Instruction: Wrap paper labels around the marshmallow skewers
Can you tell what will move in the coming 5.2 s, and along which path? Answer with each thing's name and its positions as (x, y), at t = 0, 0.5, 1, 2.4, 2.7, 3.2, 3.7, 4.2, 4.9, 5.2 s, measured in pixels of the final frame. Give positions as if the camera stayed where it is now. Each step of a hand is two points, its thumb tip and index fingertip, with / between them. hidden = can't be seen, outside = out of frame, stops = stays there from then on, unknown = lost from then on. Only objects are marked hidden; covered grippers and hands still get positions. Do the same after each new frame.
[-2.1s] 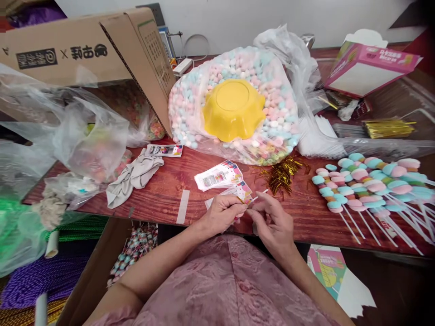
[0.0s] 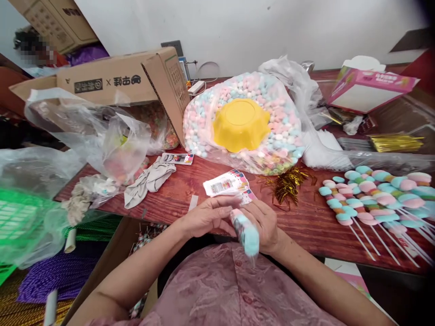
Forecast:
wrapped marshmallow skewer with gold tie: (245, 233) (225, 222) (134, 261) hidden hidden hidden hidden hidden hidden hidden
blue and pink marshmallow skewer: hidden hidden hidden hidden (328, 202) (316, 207) (328, 205) (363, 212) (320, 213) (277, 221)
clear printed label sleeve: hidden hidden (240, 207) (237, 206) (240, 207) (302, 204) (311, 214) (281, 205) (242, 211) (239, 214)
left hand: (233, 209)/(241, 200) (231, 223)/(229, 225) (148, 249)/(152, 246) (234, 206)/(235, 209) (235, 203)/(235, 209) (293, 210)/(291, 212) (297, 214)/(297, 217) (271, 204)/(272, 213) (237, 215)/(237, 219) (237, 216)/(236, 221)
right hand: (239, 217)/(235, 219) (230, 208)/(231, 213) (228, 233)/(225, 233) unknown

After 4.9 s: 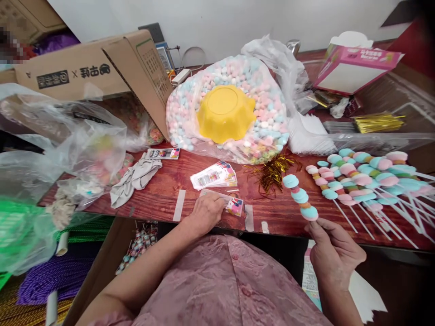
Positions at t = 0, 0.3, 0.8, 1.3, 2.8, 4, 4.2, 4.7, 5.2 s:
blue and pink marshmallow skewer: (301, 197) (261, 208) (234, 193) (220, 186) (247, 186) (242, 214) (237, 214) (229, 212) (239, 196)
left hand: (223, 205)/(223, 209) (222, 207)/(223, 211) (225, 203)/(228, 205) (225, 210)/(229, 212) (220, 206)/(220, 210) (226, 219)/(232, 200) (226, 219)/(232, 209) (215, 213)/(228, 206) (224, 221)/(225, 203)
right hand: (309, 222)/(310, 220) (278, 229)/(277, 228) (249, 212)/(246, 217) (235, 204)/(232, 206) (262, 209)/(258, 206) (273, 228)/(264, 224) (271, 229)/(257, 224) (256, 224)/(243, 219) (260, 215)/(256, 216)

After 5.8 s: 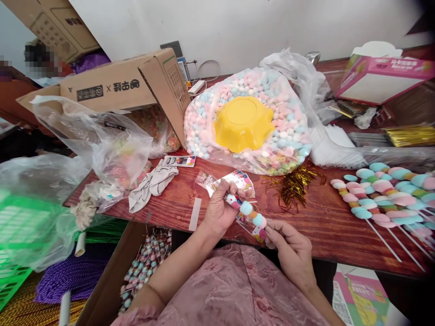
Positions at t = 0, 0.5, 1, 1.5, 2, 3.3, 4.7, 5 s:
blue and pink marshmallow skewer: (247, 209) (238, 211) (239, 211) (240, 206) (236, 200) (223, 204) (233, 199) (231, 197)
clear printed label sleeve: (219, 192) (211, 185) (213, 186) (216, 183) (202, 177) (200, 182) (206, 179) (207, 180)
left hand: (228, 179)/(228, 193) (222, 179)/(228, 189) (227, 183)/(237, 194) (240, 189)/(246, 203) (205, 167)/(217, 174) (202, 182)/(214, 188) (198, 180)/(216, 168) (214, 168)/(216, 175)
right hand: (268, 229)/(265, 234) (259, 233)/(253, 229) (255, 229)/(250, 234) (259, 225)/(249, 222) (254, 217)/(248, 217) (243, 223)/(235, 218) (250, 216)/(244, 216) (248, 214)/(244, 219)

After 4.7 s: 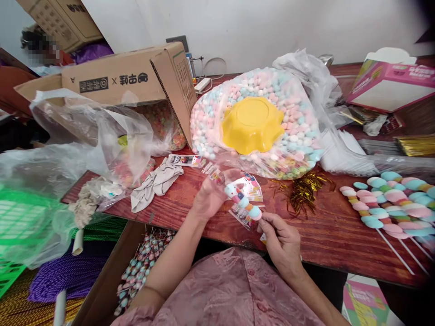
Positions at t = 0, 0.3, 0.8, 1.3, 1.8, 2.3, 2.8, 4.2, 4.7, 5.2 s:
blue and pink marshmallow skewer: (244, 202) (244, 201) (241, 203) (243, 202) (245, 202) (237, 199) (221, 194) (227, 197) (217, 196) (212, 201)
clear printed label sleeve: (220, 181) (220, 182) (217, 184) (221, 182) (219, 185) (223, 182) (204, 178) (215, 184) (209, 185) (201, 191)
left hand: (213, 183)/(229, 170) (228, 170)/(229, 178) (229, 178)/(227, 186) (217, 183)/(236, 181) (220, 169)/(232, 189) (232, 180)/(241, 193) (210, 170)/(218, 179) (213, 173)/(224, 187) (212, 176)/(216, 187) (199, 173)/(202, 186)
right hand: (262, 221)/(255, 221) (259, 219)/(255, 224) (256, 217)/(253, 225) (256, 217)/(258, 230) (267, 220)/(260, 215) (247, 212)/(244, 220) (247, 217)/(243, 221) (248, 217)/(246, 225) (233, 223)/(237, 235) (243, 229)/(237, 236)

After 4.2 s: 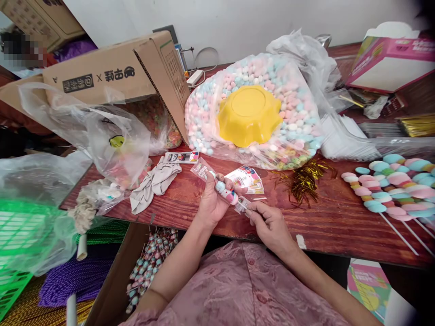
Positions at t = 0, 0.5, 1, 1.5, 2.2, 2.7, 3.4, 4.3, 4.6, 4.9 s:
blue and pink marshmallow skewer: (227, 192) (216, 192) (212, 197) (217, 190) (234, 208) (234, 211) (237, 212) (240, 211) (241, 214) (241, 221)
clear printed label sleeve: (213, 180) (207, 182) (199, 188) (209, 182) (228, 206) (227, 209) (227, 209) (234, 211) (234, 216) (236, 221)
left hand: (210, 168)/(223, 182) (209, 172)/(215, 182) (196, 170)/(200, 182) (222, 179)/(227, 184) (227, 208)/(229, 205) (232, 211)/(227, 209) (231, 209)/(231, 208) (238, 219)/(240, 212) (236, 229)/(243, 220) (242, 242)/(243, 233)
right hand: (250, 210)/(248, 219) (235, 218)/(240, 230) (245, 223)/(240, 231) (244, 215)/(240, 224) (274, 216)/(268, 222) (272, 217)/(267, 223) (264, 216)/(265, 227) (278, 204)/(270, 210) (282, 206)/(275, 212) (277, 214)/(268, 217)

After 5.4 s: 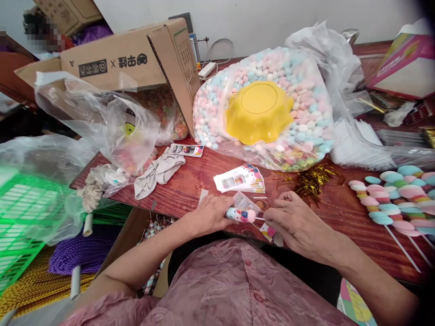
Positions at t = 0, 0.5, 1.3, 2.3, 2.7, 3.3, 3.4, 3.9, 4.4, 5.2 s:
blue and pink marshmallow skewer: (239, 215) (236, 220) (235, 226) (243, 221) (239, 223) (243, 229) (244, 224) (246, 225) (243, 225) (241, 222)
clear printed label sleeve: (235, 215) (233, 220) (232, 227) (237, 223) (236, 224) (238, 229) (239, 224) stops
left hand: (236, 220)/(235, 211) (243, 233)/(239, 223) (239, 263)/(225, 235) (245, 237)/(238, 223) (253, 242)/(240, 228) (245, 256)/(246, 248) (255, 251)/(252, 241) (261, 246)/(263, 226) (256, 242)/(256, 232) (241, 221)/(232, 220)
right hand: (273, 218)/(263, 224) (262, 219)/(260, 227) (270, 213)/(261, 218) (267, 219)/(265, 226) (260, 219)/(253, 226) (278, 229)/(264, 230) (282, 229)/(268, 231) (272, 233)/(257, 232) (260, 232)/(250, 232) (256, 240)/(248, 235)

